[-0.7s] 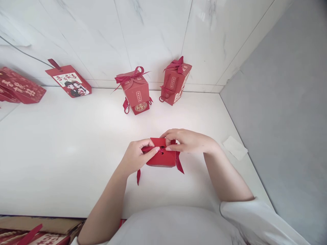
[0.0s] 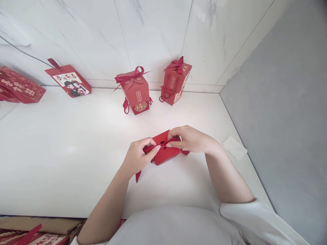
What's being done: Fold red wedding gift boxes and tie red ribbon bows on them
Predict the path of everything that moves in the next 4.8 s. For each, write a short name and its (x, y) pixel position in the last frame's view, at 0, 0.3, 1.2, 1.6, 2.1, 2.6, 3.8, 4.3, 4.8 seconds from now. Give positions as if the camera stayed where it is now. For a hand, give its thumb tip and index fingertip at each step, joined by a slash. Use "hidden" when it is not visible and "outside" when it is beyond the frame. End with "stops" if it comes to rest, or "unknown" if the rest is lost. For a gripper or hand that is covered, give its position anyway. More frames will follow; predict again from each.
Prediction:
small red gift box with ribbon: (165, 148) (164, 149) (164, 150) (159, 147) (161, 152) (161, 148) (167, 169) (161, 155) (161, 155)
left hand: (160, 147)/(156, 153) (160, 146)/(155, 152) (156, 144)/(152, 151) (153, 142)/(149, 149) (151, 152)/(148, 158) (150, 145)/(145, 152) (150, 163)/(150, 168) (151, 138)/(152, 146) (156, 146)/(157, 151)
right hand: (168, 144)/(173, 147) (170, 145)/(169, 147) (166, 141)/(167, 146) (166, 142)/(169, 146) (169, 148)/(174, 151) (169, 141)/(173, 144) (182, 161)/(177, 163) (167, 141)/(161, 144) (165, 142)/(161, 145)

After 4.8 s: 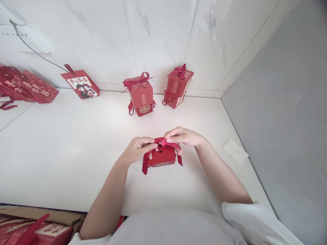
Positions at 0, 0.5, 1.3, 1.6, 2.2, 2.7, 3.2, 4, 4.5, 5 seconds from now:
left hand: (158, 145)/(158, 150) (160, 145)/(157, 144) (157, 148)/(153, 146) (157, 148)/(156, 146) (156, 149)/(156, 150) (156, 144)/(155, 143) (156, 146)/(158, 149) (158, 141)/(159, 141) (159, 147)/(160, 144) (156, 140)/(158, 143)
right hand: (166, 141)/(162, 145) (164, 143)/(163, 142) (164, 147)/(162, 142) (164, 147)/(163, 140) (164, 146)/(163, 141) (164, 146)/(165, 144) (164, 145)/(165, 144) (161, 144)/(161, 141) stops

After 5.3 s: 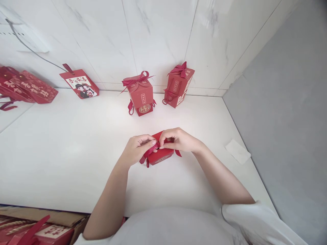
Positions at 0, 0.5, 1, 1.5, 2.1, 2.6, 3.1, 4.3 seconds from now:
left hand: (156, 140)/(157, 145) (157, 142)/(157, 144) (145, 147)/(141, 153) (150, 150)/(147, 157) (143, 146)/(139, 155) (148, 148)/(151, 151) (153, 145)/(152, 150) (156, 141)/(155, 132)
right hand: (162, 147)/(162, 148) (160, 146)/(156, 138) (170, 142)/(171, 141) (173, 151)/(180, 151) (179, 143)/(182, 145) (174, 146)/(174, 147) (169, 148)/(170, 150) (162, 138)/(160, 139)

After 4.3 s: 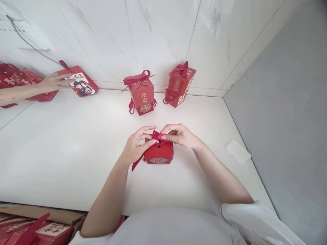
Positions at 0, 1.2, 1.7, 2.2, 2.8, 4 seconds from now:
small red gift box with ribbon: (159, 150) (158, 143) stops
left hand: (157, 140)/(155, 131) (156, 140)/(157, 143) (155, 138)/(159, 141) (156, 141)/(158, 138) (153, 140)/(159, 141) (154, 140)/(152, 143)
right hand: (163, 137)/(161, 138) (161, 139)/(159, 131) (159, 139)/(163, 139) (161, 141)/(158, 144) (162, 135)/(158, 136) (162, 138)/(161, 140)

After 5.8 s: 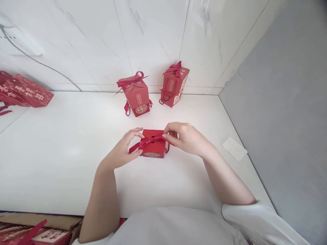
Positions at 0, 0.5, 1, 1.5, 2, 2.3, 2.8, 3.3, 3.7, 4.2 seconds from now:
left hand: (143, 147)/(145, 139) (145, 139)/(148, 139) (150, 142)/(147, 134) (146, 139)/(148, 140) (154, 142)/(152, 141) (154, 141)/(152, 142) (153, 141)/(152, 141) (146, 143)/(153, 141) (144, 139)/(147, 138) (145, 139)/(142, 144)
right hand: (167, 136)/(167, 140) (158, 143)/(154, 135) (156, 149)/(149, 139) (155, 155)/(156, 159) (161, 163)/(162, 168) (164, 163)/(164, 171) (166, 144)/(170, 141) (165, 145)/(169, 147) (173, 161)/(178, 164) (162, 130)/(164, 136)

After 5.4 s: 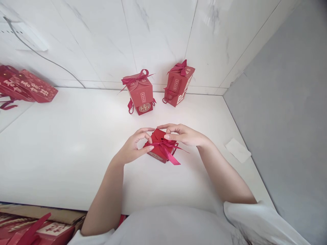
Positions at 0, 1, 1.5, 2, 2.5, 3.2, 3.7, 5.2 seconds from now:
left hand: (153, 146)/(152, 146) (155, 146)/(150, 149) (156, 140)/(151, 149) (154, 137)/(146, 145) (155, 138)/(146, 145) (155, 139)/(146, 146) (155, 139)/(146, 146) (154, 139)/(150, 132)
right hand: (166, 136)/(168, 142) (165, 137)/(170, 145) (165, 135)/(170, 145) (166, 135)/(171, 143) (168, 136)/(175, 142) (171, 134)/(175, 141) (170, 135)/(175, 141) (174, 173)/(173, 170)

